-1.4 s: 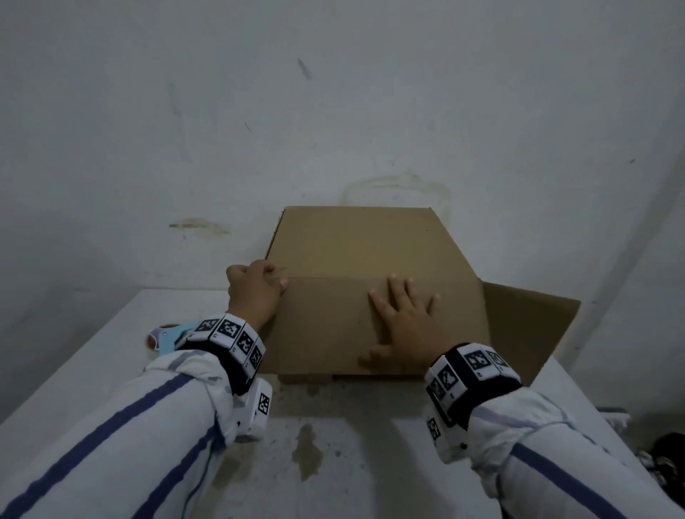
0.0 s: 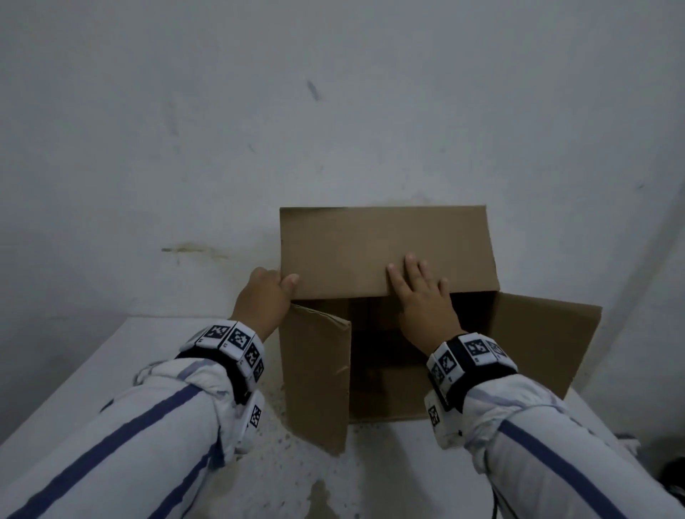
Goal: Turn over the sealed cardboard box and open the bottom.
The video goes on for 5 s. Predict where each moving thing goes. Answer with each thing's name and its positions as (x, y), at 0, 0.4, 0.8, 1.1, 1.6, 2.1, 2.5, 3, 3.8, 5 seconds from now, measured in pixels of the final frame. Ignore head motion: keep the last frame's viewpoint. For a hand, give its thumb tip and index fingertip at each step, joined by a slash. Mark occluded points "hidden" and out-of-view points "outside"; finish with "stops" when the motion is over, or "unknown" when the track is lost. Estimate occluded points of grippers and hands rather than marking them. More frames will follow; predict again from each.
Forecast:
brown cardboard box: (387, 316) (401, 322) (399, 330) (402, 327) (402, 324) (395, 325) (391, 323) (385, 307) (394, 313) (408, 360)
left hand: (294, 270)/(280, 290) (317, 307)/(296, 292) (267, 321)/(277, 320) (270, 327)/(263, 313) (312, 310)/(304, 275) (305, 297)/(301, 274) (310, 292)/(302, 273) (296, 302)/(271, 268) (285, 295)/(276, 295) (297, 335)/(289, 313)
right hand: (405, 304)/(391, 259) (407, 302)/(390, 278) (403, 301)/(389, 281) (407, 299)/(392, 280) (413, 304)/(395, 280) (468, 326)/(485, 287) (476, 336)/(498, 319) (475, 325)/(476, 331) (502, 303)/(503, 315) (548, 366)/(530, 327)

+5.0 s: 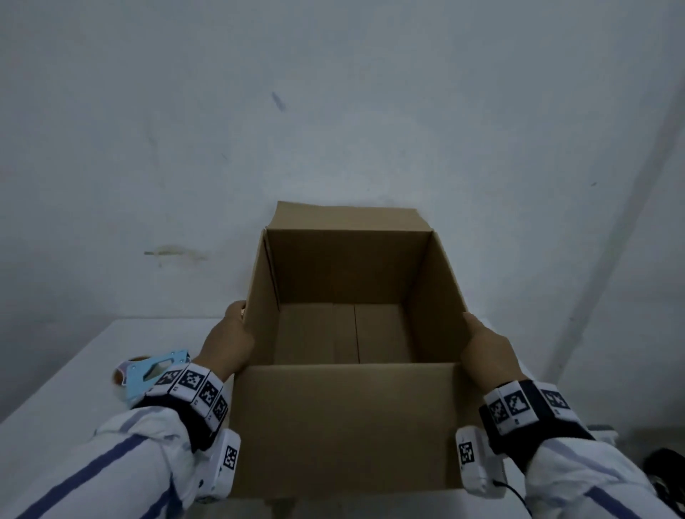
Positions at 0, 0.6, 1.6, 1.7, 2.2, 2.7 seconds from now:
brown cardboard box: (353, 342) (346, 364) (371, 349) (376, 339) (381, 325) (378, 324)
left hand: (252, 323)/(248, 304) (274, 393)/(249, 380) (306, 349)/(286, 349) (312, 345)/(293, 344) (314, 323)/(296, 320) (312, 316)/(293, 303)
right hand: (477, 343)/(466, 310) (425, 388)/(453, 377) (436, 350)/(462, 346) (439, 343)/(464, 340) (435, 321)/(455, 319) (431, 318)/(455, 310)

